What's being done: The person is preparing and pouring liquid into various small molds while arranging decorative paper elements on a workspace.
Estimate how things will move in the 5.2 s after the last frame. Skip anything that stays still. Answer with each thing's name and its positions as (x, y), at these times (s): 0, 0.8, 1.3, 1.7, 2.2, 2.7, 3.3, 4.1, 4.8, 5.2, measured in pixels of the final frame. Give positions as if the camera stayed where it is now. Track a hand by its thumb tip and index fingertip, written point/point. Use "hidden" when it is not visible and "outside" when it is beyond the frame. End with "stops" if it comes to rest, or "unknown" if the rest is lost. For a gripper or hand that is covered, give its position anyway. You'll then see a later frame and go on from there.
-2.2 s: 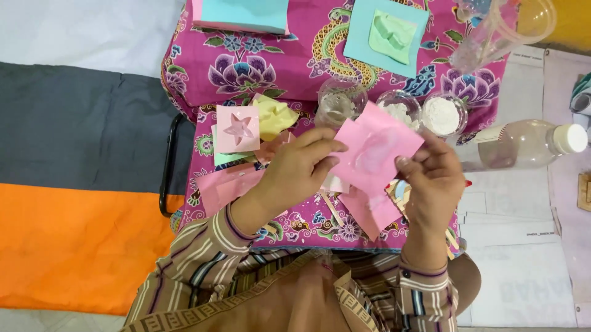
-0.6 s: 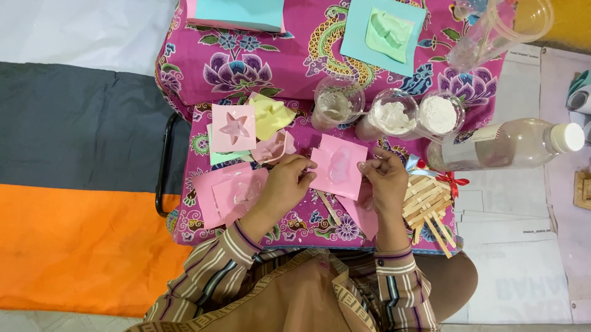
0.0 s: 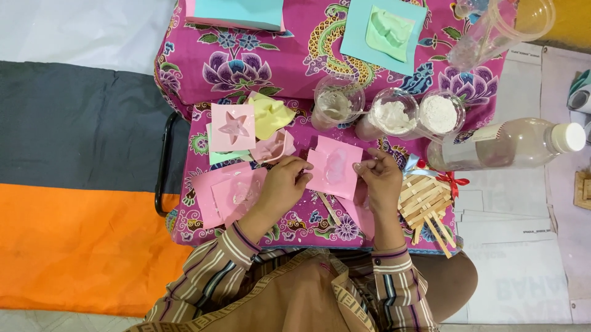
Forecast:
left hand: (309, 175)/(311, 169) (321, 183)/(321, 160) (339, 199)/(334, 161) (341, 207)/(335, 162) (344, 210)/(338, 163) (343, 210)/(336, 162) (342, 211)/(340, 159) (345, 210)/(340, 156) (323, 182)/(337, 155) (318, 181)/(337, 154)
right hand: (356, 166)/(371, 150) (361, 164)/(365, 150) (358, 170)/(359, 152) (363, 172)/(365, 152) (365, 172)/(367, 152) (372, 172)/(379, 159) (357, 178)/(363, 163) (354, 176)/(359, 162) (347, 190)/(346, 170) (345, 198)/(337, 174)

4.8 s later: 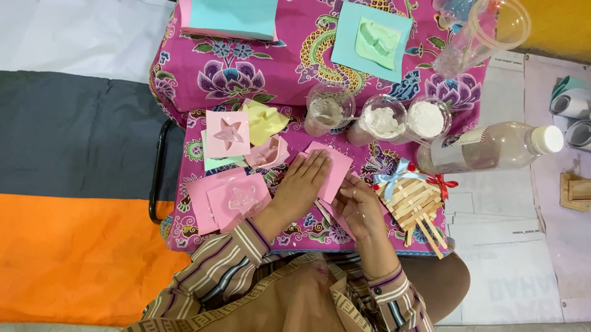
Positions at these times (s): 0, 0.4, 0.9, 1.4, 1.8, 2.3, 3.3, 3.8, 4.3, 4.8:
pink backing paper with oval damp mark: (327, 172) (326, 170) (324, 161) (330, 192) (338, 112) (321, 29) (311, 19) stops
yellow spiral shell mold: hidden hidden (326, 167) (331, 192) (341, 112) (322, 28) (313, 16) stops
left hand: (316, 186)/(330, 160) (312, 185)/(330, 158) (321, 192)/(330, 158) (322, 203)/(332, 186) (335, 117)/(343, 94) (321, 32)/(322, 32) (317, 10)/(301, 41) (318, 53)/(311, 48) (297, 112)/(297, 98) (291, 120)/(290, 106)
right hand: (341, 193)/(339, 175) (339, 202)/(331, 178) (351, 206)/(344, 170) (360, 194)/(369, 159) (362, 116)/(365, 85) (331, 19)/outside (321, 13)/outside (399, 36)/(400, 27) (411, 45)/(412, 43) (406, 49)/(415, 39)

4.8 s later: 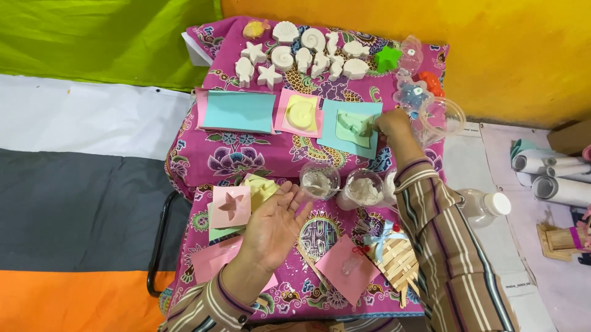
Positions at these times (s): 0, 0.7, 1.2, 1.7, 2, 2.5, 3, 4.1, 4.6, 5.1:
blue backing paper with damp mark: (350, 129) (351, 129) (368, 110) (341, 233) (325, 262) (318, 258) (329, 256) (349, 253) (331, 249) (333, 245)
mint green filled mold: (355, 127) (355, 129) (373, 109) hidden hidden hidden (318, 253) (350, 258) (323, 254) (323, 257)
left hand: (289, 197)/(287, 184) (289, 198)/(287, 185) (294, 195)/(294, 176) (310, 224)/(339, 211) (308, 262)/(326, 255) (308, 253)/(316, 244) (321, 263)/(318, 243) (339, 277)/(331, 245) (328, 259)/(323, 245) (324, 254)/(323, 239)
right hand: (378, 129)/(384, 121) (361, 119)/(371, 119) (374, 106)/(388, 95) (355, 254)/(346, 242) (329, 292)/(326, 279) (325, 284)/(321, 277) (333, 278)/(336, 267) (370, 277)/(375, 263) (332, 281)/(339, 269) (337, 270)/(338, 276)

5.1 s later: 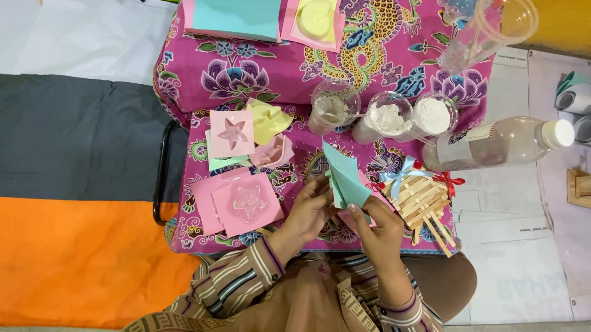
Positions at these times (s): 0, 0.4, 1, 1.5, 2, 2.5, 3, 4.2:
blue backing paper with damp mark: (347, 179) (355, 181) (372, 175) (373, 195) (359, 189) (373, 191) (386, 177) (386, 177)
mint green filled mold: (335, 191) (336, 189) (335, 189) (314, 188) (286, 181) (311, 185) (334, 200) (344, 191)
left hand: (336, 189)/(335, 174) (334, 189)/(334, 177) (325, 190)/(329, 176) (300, 194)/(305, 179) (267, 189)/(274, 172) (292, 190)/(301, 173) (314, 195)/(324, 188) (323, 184)/(326, 187)
right hand: (350, 205)/(350, 212) (368, 202)/(366, 214) (390, 196)/(388, 204) (401, 202)/(402, 197) (391, 196)/(401, 185) (404, 195)/(433, 184) (366, 197)/(358, 184) (361, 195)/(361, 190)

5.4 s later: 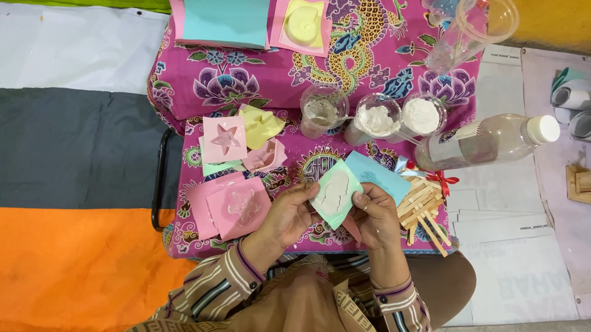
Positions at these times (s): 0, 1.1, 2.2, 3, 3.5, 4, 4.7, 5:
blue backing paper with damp mark: (377, 178) (377, 178) (377, 178) (377, 178) (374, 189) (378, 178) (343, 195) (340, 193)
mint green filled mold: (336, 194) (341, 191) (338, 191) (334, 186) (328, 185) (333, 186) (338, 184) (341, 183)
left hand: (316, 186)/(316, 190) (334, 200)/(325, 187) (321, 199)/(332, 182) (323, 198)/(331, 179) (312, 194)/(320, 177) (321, 201)/(324, 176) (331, 204)/(333, 182) (335, 202)/(333, 181)
right hand: (353, 193)/(351, 190) (358, 197)/(361, 190) (371, 193)/(375, 177) (342, 234)/(333, 202) (393, 202)/(418, 191) (381, 221)/(387, 231) (337, 221)/(347, 181) (329, 227)/(343, 181)

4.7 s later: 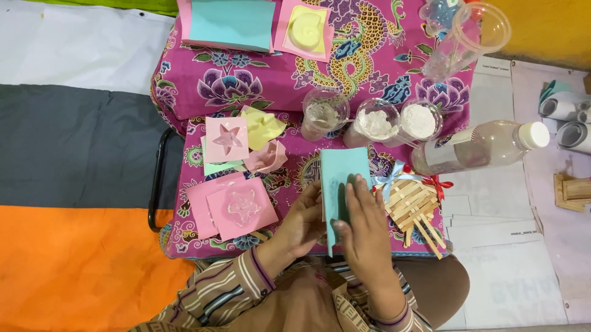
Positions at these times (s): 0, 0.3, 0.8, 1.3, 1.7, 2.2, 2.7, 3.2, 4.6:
blue backing paper with damp mark: (345, 195) (343, 193) (355, 184) (343, 197) (330, 212) (328, 207) (329, 206) (381, 47) (384, 56)
mint green filled mold: (339, 186) (342, 185) (346, 183) (337, 200) (326, 216) (328, 212) (329, 212) (379, 50) (381, 54)
left hand: (332, 204)/(333, 183) (336, 202)/(335, 182) (349, 205)/(345, 179) (328, 195)/(318, 180) (325, 207)/(320, 194) (329, 204)/(320, 194) (331, 206)/(321, 192) (285, 162)/(299, 152) (296, 154)/(298, 138)
right hand: (338, 220)/(348, 182) (331, 227)/(345, 182) (382, 199)/(363, 177) (389, 192)/(349, 179) (378, 184)/(335, 186) (339, 213)/(345, 199) (338, 211)/(345, 198) (396, 49)/(406, 45) (406, 54)/(418, 61)

